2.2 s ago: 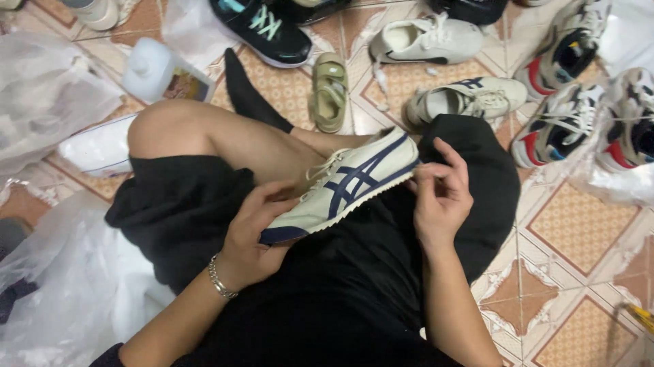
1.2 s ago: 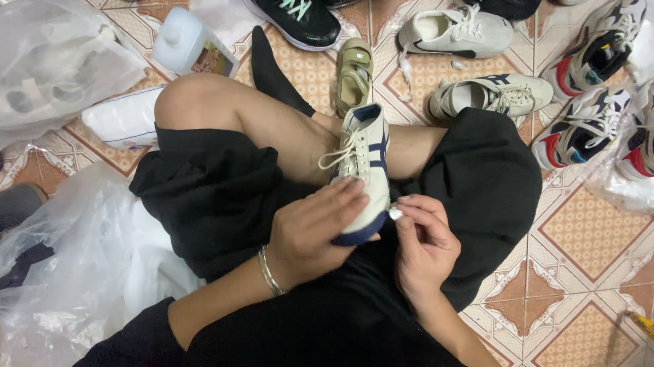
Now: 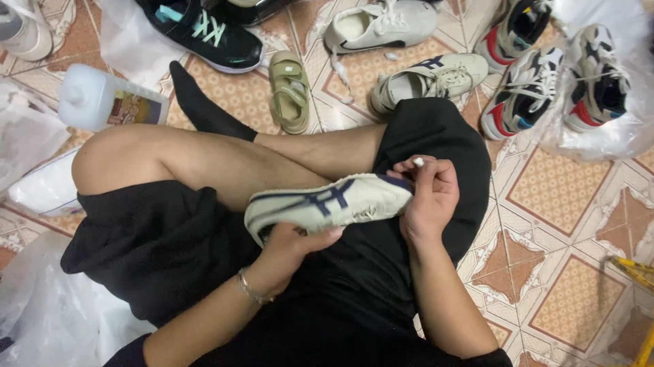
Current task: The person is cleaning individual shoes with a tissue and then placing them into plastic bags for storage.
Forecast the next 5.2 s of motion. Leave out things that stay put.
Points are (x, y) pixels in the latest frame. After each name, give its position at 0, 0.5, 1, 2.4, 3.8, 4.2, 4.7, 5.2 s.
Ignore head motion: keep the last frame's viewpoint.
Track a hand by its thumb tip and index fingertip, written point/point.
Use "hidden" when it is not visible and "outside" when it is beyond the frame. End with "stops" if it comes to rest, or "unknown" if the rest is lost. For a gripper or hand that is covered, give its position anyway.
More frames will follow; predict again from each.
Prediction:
cream sneaker with navy stripes: (327, 206) (318, 213) (310, 235) (298, 240) (299, 238) (294, 245) (280, 245) (230, 277)
small white tissue wad: (418, 162) (425, 156) (416, 190) (376, 198) (379, 190) (373, 194) (390, 194) (406, 194)
left hand: (347, 234)/(329, 207) (338, 267)/(342, 222) (342, 286)/(340, 231) (347, 285)/(331, 221) (334, 278)/(342, 216) (350, 287)/(340, 221) (343, 283)/(338, 224) (341, 249)/(344, 228)
right hand: (433, 160)/(422, 169) (430, 164)/(434, 154) (421, 195)/(424, 194) (382, 200)/(380, 201) (382, 189)/(381, 190) (378, 192)/(376, 195) (367, 210)/(365, 213) (411, 192)/(413, 197)

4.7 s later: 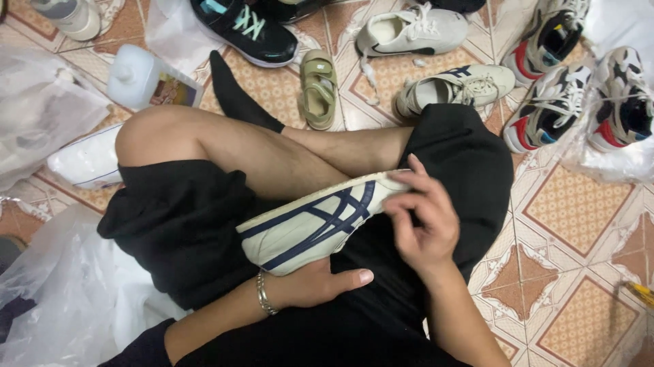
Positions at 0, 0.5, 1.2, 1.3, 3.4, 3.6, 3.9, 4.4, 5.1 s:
cream sneaker with navy stripes: (317, 222) (323, 217) (352, 142) (337, 150) (320, 166) stops
small white tissue wad: (414, 192) (430, 193) hidden hidden hidden hidden hidden hidden hidden
clear plastic bag: hidden hidden hidden hidden hidden hidden hidden (61, 291) (256, 126)
left hand: (361, 275)/(358, 218) (361, 243)/(363, 223) (317, 166)/(348, 148) (312, 184)/(341, 162) (105, 281)/(94, 279) (107, 275)/(83, 262) (117, 262)/(122, 254) (74, 296)/(84, 294) (299, 212)/(280, 149)
right hand: (390, 206)/(388, 208) (436, 191)/(435, 197) (368, 184)/(379, 157) (374, 166)/(335, 156) unknown

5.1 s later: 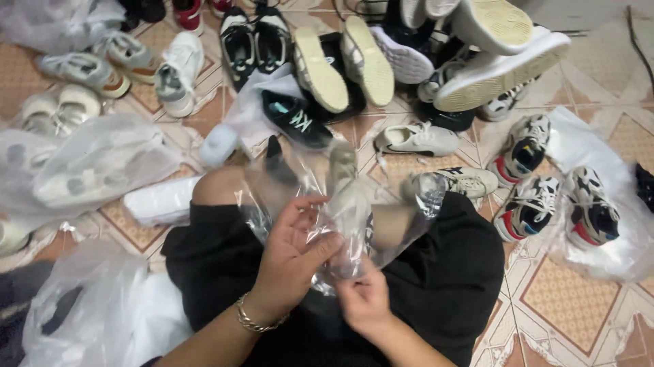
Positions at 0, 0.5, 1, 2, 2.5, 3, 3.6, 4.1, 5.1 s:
cream sneaker with navy stripes: (350, 226) (350, 226) (350, 226) (357, 245) (358, 249) (365, 249) (369, 244) (365, 231) (509, 240)
clear plastic bag: (296, 194) (285, 204) (108, 284) (163, 207) stops
clear plastic stuffing piece: (393, 229) (406, 268) (352, 308) (365, 283) (372, 302) (362, 295) hidden hidden hidden
left hand: (338, 246)/(329, 199) (241, 200)/(248, 188) (102, 252)/(44, 210) (354, 261)/(361, 259) (356, 260)/(362, 254) (367, 269)/(367, 256) (361, 179)/(362, 164) (367, 182)/(371, 186) (437, 181)/(456, 168)
right hand: (340, 277)/(334, 259) (432, 258)/(431, 252) (371, 351)/(374, 277) (375, 277)/(371, 256) (375, 299)/(382, 269) (356, 328)/(363, 289) (340, 297)/(362, 289) (317, 269)/(349, 231) (505, 308)/(519, 300)

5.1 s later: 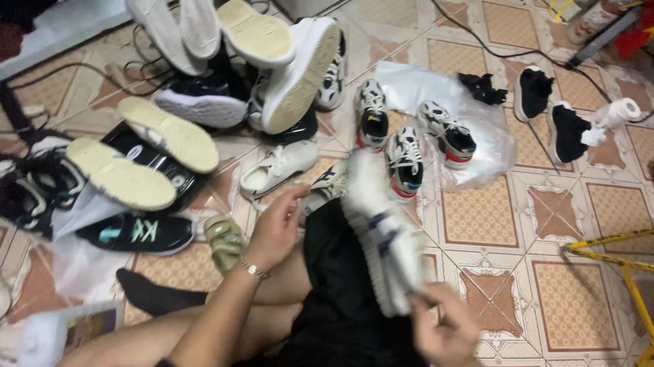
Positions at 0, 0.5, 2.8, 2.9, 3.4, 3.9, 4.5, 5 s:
cream sneaker with navy stripes: (383, 232) (540, 235) hidden hidden hidden hidden hidden (479, 258)
cream sneaker with navy stripes: (325, 187) (324, 165) hidden hidden hidden (459, 245) stops
frosted white shoe bag: (90, 245) hidden (131, 243) (123, 238) (238, 243) (296, 202) (285, 203) (291, 192)
left hand: (297, 213)/(306, 190) (284, 235)/(299, 221) (113, 230)/(109, 225) (90, 203)/(93, 192) (279, 285)/(280, 284) (267, 261)/(238, 275) (202, 231)/(209, 205) (267, 237)/(243, 222)
right hand: (412, 301)/(416, 288) (472, 265)/(493, 250) (360, 195)/(361, 191) (363, 197)/(364, 194) (304, 256)/(312, 232) (298, 209)/(296, 194) (270, 213)/(293, 202) (267, 210)/(291, 210)

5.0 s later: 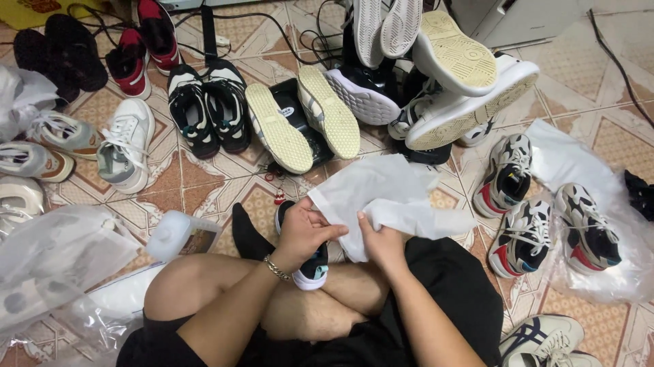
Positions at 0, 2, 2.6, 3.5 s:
cream sneaker with navy stripes: (572, 362) outside (432, 366) (341, 274)
frosted white shoe bag: (383, 202) hidden (405, 286) (334, 253)
right hand: (356, 207)/(371, 217) outside outside outside

